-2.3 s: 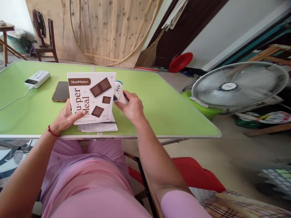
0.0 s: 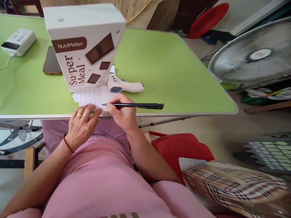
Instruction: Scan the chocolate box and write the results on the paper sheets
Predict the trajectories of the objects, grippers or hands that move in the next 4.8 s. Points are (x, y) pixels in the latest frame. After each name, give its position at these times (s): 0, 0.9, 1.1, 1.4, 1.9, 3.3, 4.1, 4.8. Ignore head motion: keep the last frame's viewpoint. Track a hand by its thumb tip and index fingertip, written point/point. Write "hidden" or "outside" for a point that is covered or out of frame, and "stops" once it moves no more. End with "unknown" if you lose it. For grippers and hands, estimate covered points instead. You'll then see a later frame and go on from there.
black pen: (134, 105) (128, 108) (128, 107) (129, 108) stops

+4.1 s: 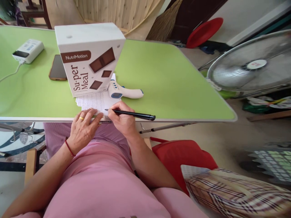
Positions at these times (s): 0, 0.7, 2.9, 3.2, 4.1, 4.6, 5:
white NutriMotion chocolate box: (89, 61) (89, 61) (84, 60) (79, 60) (84, 64) (89, 68) (89, 67)
white and blue handheld thermometer scanner: (124, 92) (124, 92) (124, 92) (124, 92) (119, 88) (164, 70) (109, 105)
black pen: (130, 114) (131, 113) (137, 78) (118, 98) (123, 97) stops
left hand: (99, 122)/(102, 114) (99, 122)/(102, 114) (83, 84)/(70, 71) (78, 81)/(67, 73) (77, 82)/(76, 76) (80, 83)/(79, 76) (82, 84)/(78, 77)
right hand: (110, 109)/(111, 113) (110, 109)/(111, 113) (120, 95)/(116, 92) (125, 101)/(122, 99) (120, 94)/(117, 83) (126, 92)/(130, 85) (95, 115)/(96, 112)

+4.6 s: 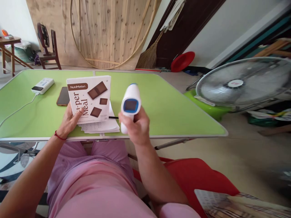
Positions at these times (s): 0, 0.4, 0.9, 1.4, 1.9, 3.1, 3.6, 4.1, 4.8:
white NutriMotion chocolate box: (90, 100) (90, 99) (91, 99) (91, 99) (91, 99) (90, 100) (84, 94) stops
white and blue handheld thermometer scanner: (130, 106) (102, 126) (101, 126) (101, 126) (101, 125) (116, 102) (118, 107) stops
black pen: (114, 117) (114, 117) (114, 117) (114, 117) (114, 117) (114, 117) (114, 117) (120, 111) (118, 126)
left hand: (84, 108)/(83, 103) (85, 109)/(82, 103) (85, 108)/(83, 103) (85, 108)/(83, 103) (85, 108)/(83, 102) (84, 109)/(79, 102) (81, 107)/(70, 96) unknown
right hand: (119, 115)/(122, 109) (95, 133)/(97, 131) (94, 131)/(94, 131) (93, 131)/(95, 133) (94, 131)/(95, 133) (117, 108)/(114, 100) (118, 111)/(115, 108) (123, 116)/(121, 115) (102, 125)/(103, 125)

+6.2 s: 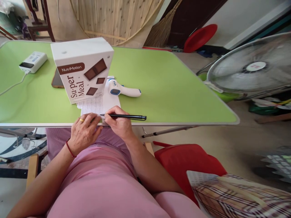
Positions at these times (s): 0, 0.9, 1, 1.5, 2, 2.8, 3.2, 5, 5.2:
black pen: (124, 116) (125, 116) (125, 116) (124, 116) (128, 116) (128, 116) (128, 117) (113, 100) (112, 100)
left hand: (101, 125)/(100, 118) (101, 125)/(101, 118) (101, 125)/(101, 118) (101, 125)/(101, 118) (101, 125)/(100, 118) (100, 125)/(101, 118) (101, 125)/(100, 118) (78, 90)/(67, 78) (75, 85)/(69, 81)
right hand: (106, 114)/(106, 117) (106, 114)/(107, 117) (106, 114)/(108, 117) (107, 114)/(108, 117) (109, 113)/(110, 116) (109, 114)/(110, 117) (108, 113)/(109, 116) (114, 103)/(111, 104) (115, 103)/(112, 103)

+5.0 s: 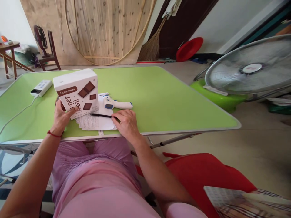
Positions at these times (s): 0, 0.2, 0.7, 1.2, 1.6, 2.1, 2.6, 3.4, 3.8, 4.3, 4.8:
white NutriMotion chocolate box: (77, 94) (77, 94) (81, 98) (83, 99) (82, 98) (81, 97) (81, 97) (82, 97) (82, 98) (83, 98) (84, 94)
white and blue handheld thermometer scanner: (117, 104) (117, 104) (117, 104) (113, 99) (92, 122) (91, 121) (91, 121) (92, 122) (112, 108) (118, 108) (118, 108)
black pen: (105, 116) (104, 116) (106, 117) (113, 123) (113, 123) (113, 123) (113, 123) (113, 123) (113, 123) (106, 123) (120, 111)
left hand: (79, 107)/(70, 99) (76, 104)/(71, 101) (76, 106)/(73, 100) (78, 105)/(77, 101) (75, 104)/(75, 100) (76, 104)/(76, 102) (76, 104)/(76, 102) (77, 105)/(75, 101) (77, 106)/(75, 101) (80, 109)/(72, 99) (79, 112)/(67, 103)
right hand: (112, 117)/(110, 117) (114, 117)/(110, 117) (119, 115)/(116, 114) (119, 106)/(119, 98) (90, 128)/(91, 128) (89, 126)/(92, 128) (89, 126)/(91, 128) (94, 130)/(97, 133) (116, 113)/(114, 102) (117, 118)/(115, 116) (126, 114)/(125, 114)

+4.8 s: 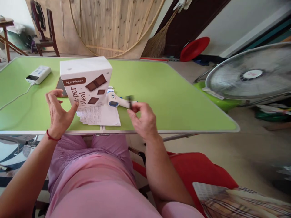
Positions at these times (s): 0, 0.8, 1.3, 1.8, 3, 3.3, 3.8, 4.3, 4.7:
black pen: (130, 104) (120, 120) (120, 126) (118, 126) (119, 125) (121, 125) stops
left hand: (79, 105)/(66, 93) (102, 135)/(103, 126) stops
right hand: (129, 110)/(128, 109) (107, 121)/(109, 122) (106, 123)/(108, 127) (106, 123)/(107, 127) (107, 123)/(109, 126) stops

